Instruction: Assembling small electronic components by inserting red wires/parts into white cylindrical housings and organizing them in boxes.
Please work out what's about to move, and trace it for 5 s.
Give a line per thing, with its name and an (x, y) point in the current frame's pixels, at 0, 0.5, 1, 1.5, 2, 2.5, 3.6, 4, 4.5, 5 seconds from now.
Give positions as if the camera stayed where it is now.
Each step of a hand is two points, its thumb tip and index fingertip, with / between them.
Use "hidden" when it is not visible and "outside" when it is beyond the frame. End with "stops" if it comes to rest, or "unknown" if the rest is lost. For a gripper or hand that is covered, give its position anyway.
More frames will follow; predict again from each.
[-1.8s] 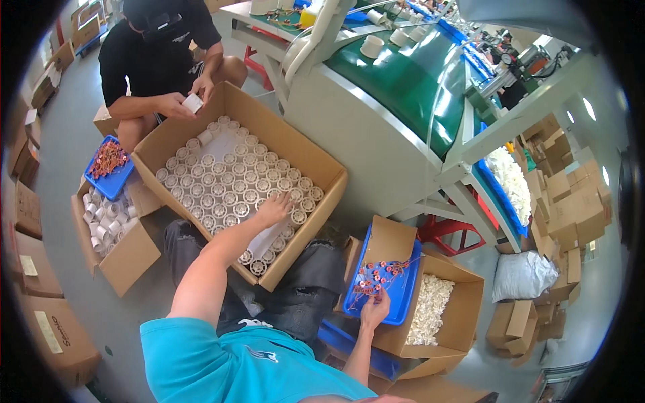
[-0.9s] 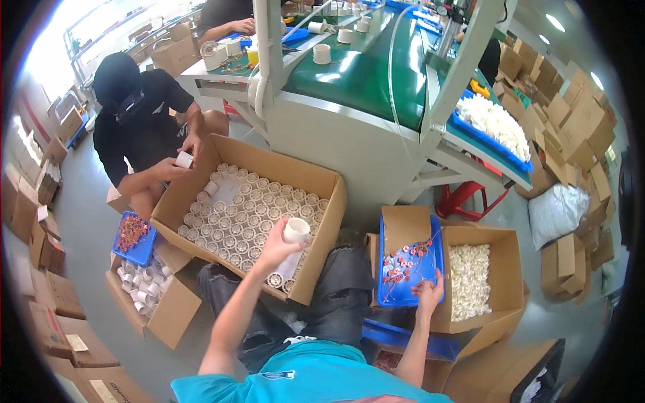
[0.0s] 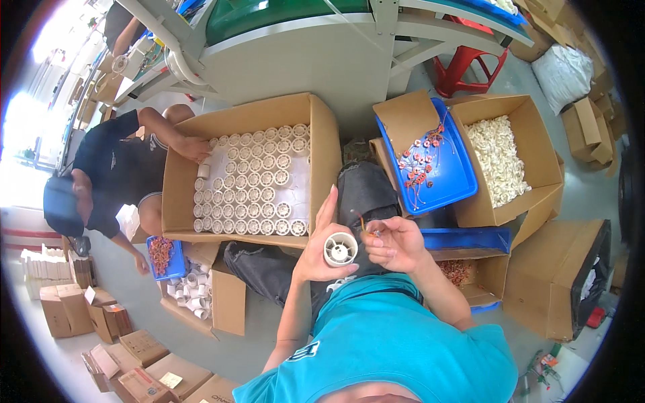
white cylindrical housing: (341, 249) (326, 253) (327, 234) (331, 232) (336, 231) (341, 237) (344, 233) (348, 223) (240, 21) outside
red component with wires: (374, 232) (375, 225) (393, 204) (362, 224) (349, 231) hidden hidden hidden hidden hidden
left hand: (356, 265)/(350, 240) (344, 273)/(342, 244) (349, 238)/(328, 219) (343, 231)/(324, 210) (344, 230)/(329, 211) (352, 231)/(341, 218) (359, 231)/(350, 219) (358, 219)/(348, 205) (262, 23)/(229, 12) (249, 15)/(223, 4)
right hand: (387, 227)/(369, 227) (383, 217)/(368, 222) (394, 205)/(393, 191) (363, 228)/(361, 215) (349, 238)/(348, 223) (342, 243)/(338, 231) (350, 233)/(345, 229) (352, 222)/(347, 214) (440, 190)/(445, 176) (429, 191)/(432, 182)

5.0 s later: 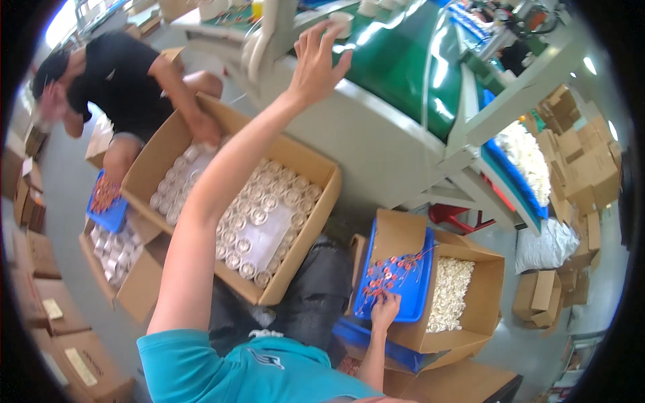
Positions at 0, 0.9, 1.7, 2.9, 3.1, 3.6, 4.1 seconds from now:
white cylindrical housing: hidden (287, 200) (272, 328) (289, 308) (289, 309) (298, 313) (298, 316)
red component with wires: (380, 293) (371, 307) (310, 323) (330, 313) (329, 312) (304, 316) hidden
left hand: (345, 60)/(337, 32) (290, 221)/(292, 203) (276, 346)/(290, 322) (296, 308)/(292, 287) (295, 307)/(292, 289) (302, 308)/(299, 293) (303, 315)/(304, 300)
right hand: (377, 297)/(383, 291) (379, 303)/(385, 295) (320, 326)/(309, 314) (327, 319)/(332, 308) (326, 318)/(330, 307) (306, 322)/(311, 313) (298, 320)/(301, 311)

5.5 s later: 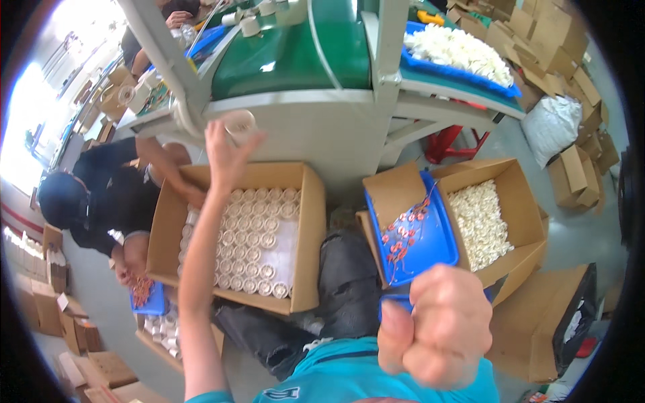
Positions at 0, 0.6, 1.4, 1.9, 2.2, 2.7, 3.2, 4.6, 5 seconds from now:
white cylindrical housing: (240, 127) (229, 59) (226, 53) stops
white cylindrical housing: hidden hidden hidden (278, 270) (307, 289) (335, 304) (318, 326) (320, 298) (322, 301)
red component with wires: hidden hidden (419, 247) (423, 237) (441, 236) (357, 282) (347, 297) (321, 297) hidden
left hand: (261, 136)/(237, 116) (235, 70)/(211, 59) (278, 246)/(269, 227) (295, 278)/(290, 257) (324, 299)/(324, 278) (347, 321)/(347, 298) (331, 344)/(335, 320) (332, 294)/(316, 276) (332, 298)/(324, 282)
right hand: (383, 304)/(414, 345) (388, 280)/(443, 326) (418, 247)/(422, 241) (422, 238)/(425, 235) (442, 234)/(443, 228) (365, 279)/(359, 271) (356, 295)/(352, 286) (327, 303)/(325, 290) (328, 303)/(324, 293)

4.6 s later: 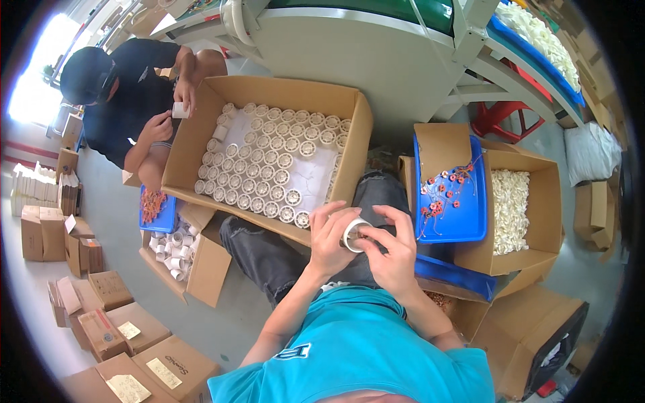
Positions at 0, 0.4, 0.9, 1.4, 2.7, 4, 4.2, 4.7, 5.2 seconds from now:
white cylindrical housing: (357, 235) (358, 238) (357, 242) (359, 236) outside outside stops
white cylindrical housing: hidden hidden hidden hidden hidden (322, 203) (337, 246) (344, 281) (341, 231)
red component with wires: hidden hidden hidden hidden (458, 216) (389, 221) (376, 236) (380, 233) (392, 239)
left hand: (365, 234)/(357, 210) (364, 238)/(362, 219) (365, 240)/(361, 223) (364, 234)/(360, 217) outside (336, 222)/(330, 188) (348, 254)/(352, 227) (346, 300)/(360, 276) (359, 233)/(341, 207)
right hand: (362, 242)/(365, 228) (361, 243)/(360, 230) (358, 245)/(357, 235) (361, 237)/(358, 228) (457, 214)/(459, 210) (398, 224)/(391, 215) (385, 236)/(376, 226) (384, 234)/(384, 226) (393, 242)/(398, 230)

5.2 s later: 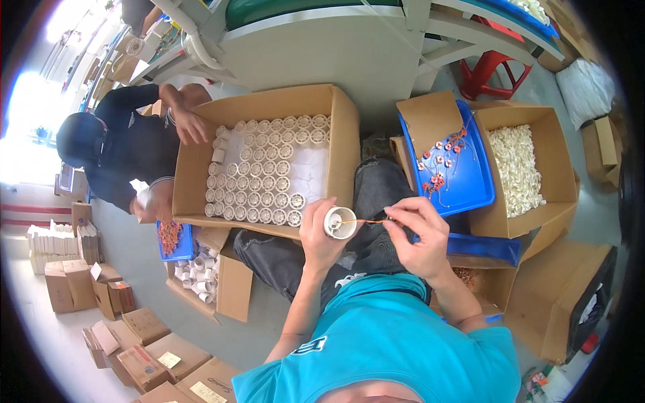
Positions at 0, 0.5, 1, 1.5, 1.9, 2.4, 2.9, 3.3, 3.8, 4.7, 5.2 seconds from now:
white cylindrical housing: (340, 223) (342, 222) (355, 227) (348, 228) (351, 229) (358, 227) (356, 232) (357, 205) (253, 6) outside outside
red component with wires: hidden hidden hidden hidden hidden hidden hidden hidden hidden (452, 172) (483, 182)
left hand: (359, 221)/(335, 200) (361, 221)/(335, 198) (365, 233)/(353, 209) (360, 228)/(348, 211) (361, 226)/(350, 211) (368, 228)/(359, 211) (367, 229)/(359, 212) (366, 215)/(356, 188) (273, 9)/outside (312, 170)/(307, 148) (294, 154)/(293, 146)
right hand: (390, 223)/(390, 210) (381, 230)/(380, 218) (359, 233)/(357, 222) (354, 233)/(352, 224) (355, 231)/(351, 224) (362, 232)/(359, 223) (358, 233)/(356, 227) (370, 211)/(367, 197) (455, 172)/(459, 166) (452, 178)/(453, 172) (479, 180)/(481, 177)

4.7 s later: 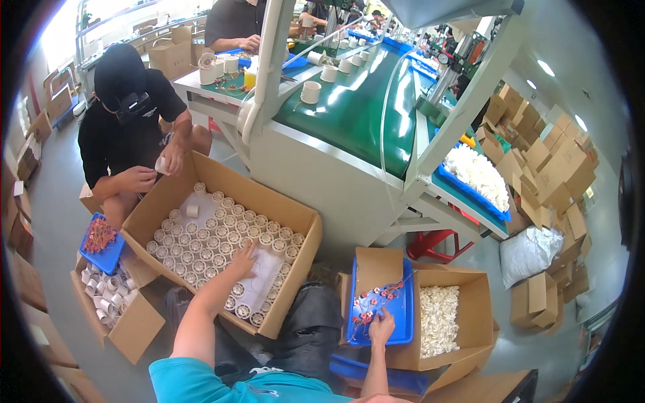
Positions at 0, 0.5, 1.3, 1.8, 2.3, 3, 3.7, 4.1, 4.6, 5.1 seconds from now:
white cylindrical housing: hidden hidden (270, 262) (283, 337) (279, 314) (283, 319) (294, 328) stops
red component with wires: (379, 313) (405, 325) (356, 319) (310, 333) (358, 319) (318, 335) hidden hidden hidden hidden
left hand: (258, 269)/(262, 249) (248, 247)/(250, 240) (271, 277)/(270, 252) (291, 358)/(295, 340) (296, 322)/(285, 300) (294, 318)/(284, 302) (302, 330)/(303, 313) (302, 333)/(304, 314) stops
right hand: (378, 318)/(380, 313) (402, 323)/(405, 321) (360, 321)/(360, 314) (310, 337)/(307, 328) (352, 325)/(359, 316) (319, 340)/(323, 331) (299, 334)/(301, 324) stops

